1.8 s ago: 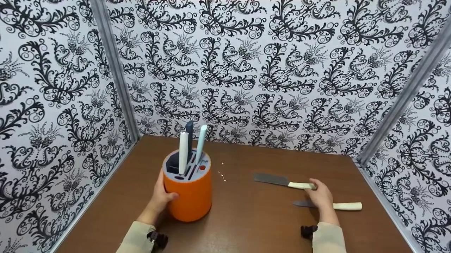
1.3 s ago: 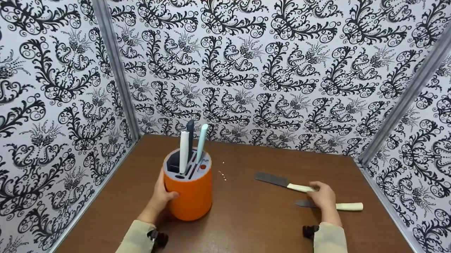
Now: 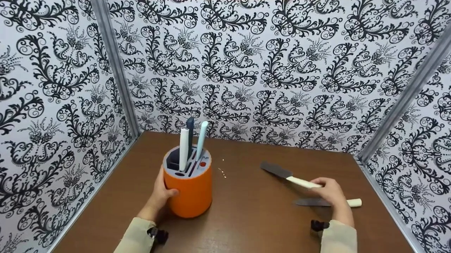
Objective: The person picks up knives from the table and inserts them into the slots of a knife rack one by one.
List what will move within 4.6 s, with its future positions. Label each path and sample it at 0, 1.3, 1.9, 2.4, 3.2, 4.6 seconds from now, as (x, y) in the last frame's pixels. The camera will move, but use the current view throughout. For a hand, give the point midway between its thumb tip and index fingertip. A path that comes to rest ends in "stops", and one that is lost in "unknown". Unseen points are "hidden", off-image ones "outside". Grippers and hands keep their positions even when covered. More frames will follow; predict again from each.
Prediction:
broad-bladed knife with cream handle: (290, 178) (299, 182) (289, 187) (275, 190) (259, 191) (250, 185)
left hand: (175, 174) (170, 167) (177, 168) (239, 181) (261, 190) (259, 185)
right hand: (312, 188) (306, 165) (294, 170) (280, 175) (264, 180) (269, 173)

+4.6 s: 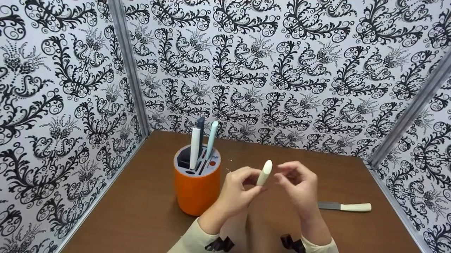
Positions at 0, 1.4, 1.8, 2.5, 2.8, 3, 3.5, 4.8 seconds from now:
broad-bladed knife with cream handle: (259, 184) (187, 160) (187, 156) (193, 153) (194, 152) (196, 152) (203, 152) (203, 160)
left hand: (268, 184) (184, 156) (187, 155) (195, 153) (197, 151) (200, 148) (208, 149) (195, 146)
right hand: (278, 174) (214, 181) stops

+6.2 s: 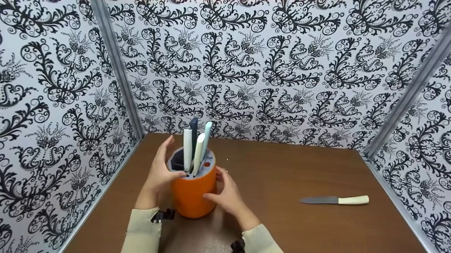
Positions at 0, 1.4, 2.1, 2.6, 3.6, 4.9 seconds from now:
narrow pointed knife with cream handle: (337, 200) (337, 200) (337, 200) (337, 202) (338, 206) (344, 190)
right hand: (209, 182) (261, 169) (334, 178) unknown

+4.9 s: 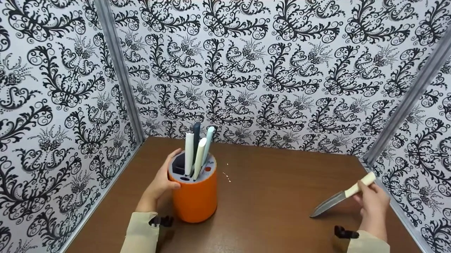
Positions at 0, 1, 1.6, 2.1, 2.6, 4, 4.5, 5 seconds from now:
narrow pointed knife with cream handle: (344, 195) (339, 189) (307, 188) (282, 195) (250, 209) (206, 192) (177, 178) (165, 176)
left hand: (183, 167) (181, 166) (166, 157) (179, 170) (232, 195) (198, 187) (153, 194) (131, 201)
right hand: (361, 183) (347, 172) (313, 169) (283, 178) (246, 202) (237, 194) (236, 176) (215, 184)

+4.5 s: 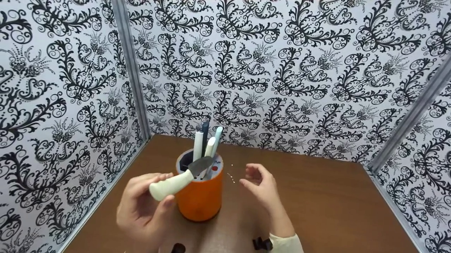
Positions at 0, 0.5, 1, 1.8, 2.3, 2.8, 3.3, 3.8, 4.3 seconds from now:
narrow pointed knife with cream handle: (190, 174) (178, 171) (176, 162) (193, 151) (194, 150) (200, 149) (209, 133) (214, 131) (214, 131)
left hand: (167, 188) (147, 192) (150, 177) (181, 146) (185, 140) (202, 141) (200, 143) (182, 147) (185, 150)
right hand: (242, 177) (221, 183) (216, 185) stops

